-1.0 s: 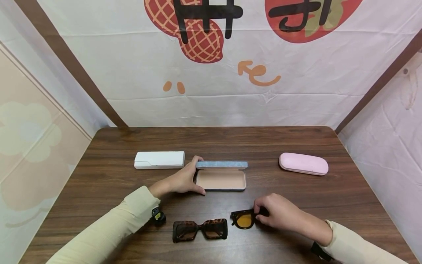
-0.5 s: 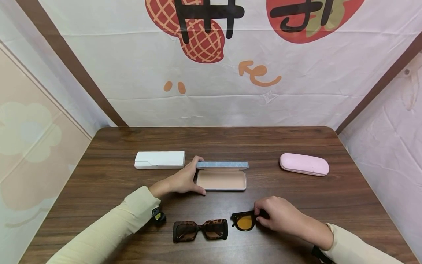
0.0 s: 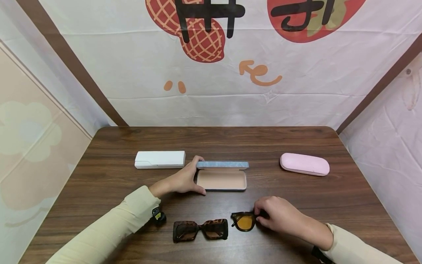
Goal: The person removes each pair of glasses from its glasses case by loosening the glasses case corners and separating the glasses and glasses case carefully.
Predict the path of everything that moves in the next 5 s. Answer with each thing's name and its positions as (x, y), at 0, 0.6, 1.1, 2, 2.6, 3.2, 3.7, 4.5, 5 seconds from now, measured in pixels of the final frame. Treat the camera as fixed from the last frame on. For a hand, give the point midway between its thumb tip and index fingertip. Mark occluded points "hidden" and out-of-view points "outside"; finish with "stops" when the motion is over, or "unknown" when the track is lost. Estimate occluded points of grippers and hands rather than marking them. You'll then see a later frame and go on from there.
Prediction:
right hand: (248, 218) (247, 218) (245, 217) (236, 205) (232, 196) (229, 186) (230, 174) (232, 160) (232, 159)

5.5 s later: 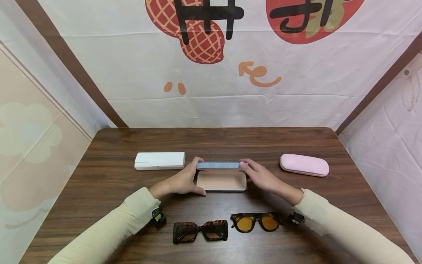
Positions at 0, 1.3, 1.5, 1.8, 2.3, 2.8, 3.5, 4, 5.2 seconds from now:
right hand: (231, 162) (228, 166) (227, 166) (227, 167) (226, 172) (229, 176) stops

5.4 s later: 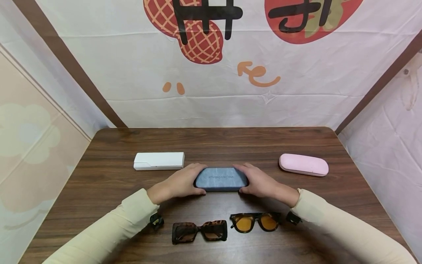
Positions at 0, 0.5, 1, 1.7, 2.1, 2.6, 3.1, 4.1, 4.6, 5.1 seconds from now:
blue glasses case: (221, 179) (221, 173) (220, 166) (219, 158) stops
left hand: (199, 178) (200, 172) (199, 164) (198, 158) (198, 156) (198, 156) (198, 156) (205, 151) (212, 146) (221, 146)
right hand: (227, 177) (228, 171) (227, 163) (225, 156) (224, 154) (224, 154) (224, 154) (223, 151) (226, 151) unknown

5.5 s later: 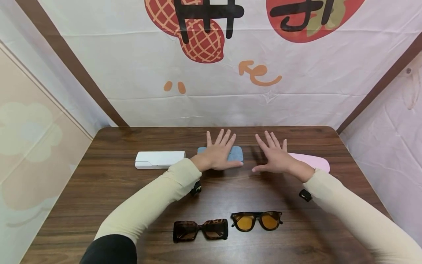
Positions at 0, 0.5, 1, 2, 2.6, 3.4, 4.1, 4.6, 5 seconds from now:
left hand: (230, 147) (242, 150) (253, 150) (279, 156) (284, 162) (281, 162) (279, 161) stops

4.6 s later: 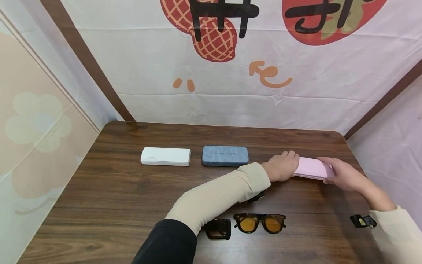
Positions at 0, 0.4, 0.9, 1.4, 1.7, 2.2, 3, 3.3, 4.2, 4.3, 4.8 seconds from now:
pink glasses case: (312, 168) (310, 169) (305, 173) (294, 175) (287, 176) (273, 176) (254, 177) (248, 176) (233, 183) stops
left hand: (286, 165) (284, 166) (278, 171) (268, 174) (261, 175) (249, 175) (232, 176) (227, 177) (211, 182) stops
right hand: (311, 170) (309, 170) (304, 174) (295, 177) (288, 176) (276, 177) (259, 178) (253, 177) (237, 183) stops

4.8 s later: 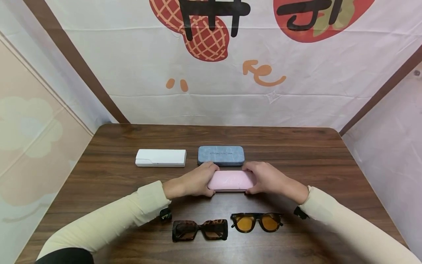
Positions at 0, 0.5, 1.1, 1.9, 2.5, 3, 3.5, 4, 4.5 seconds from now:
right hand: (234, 181) (233, 184) (234, 181) (235, 174) (235, 170) (237, 168) (239, 163) (239, 159) (236, 169)

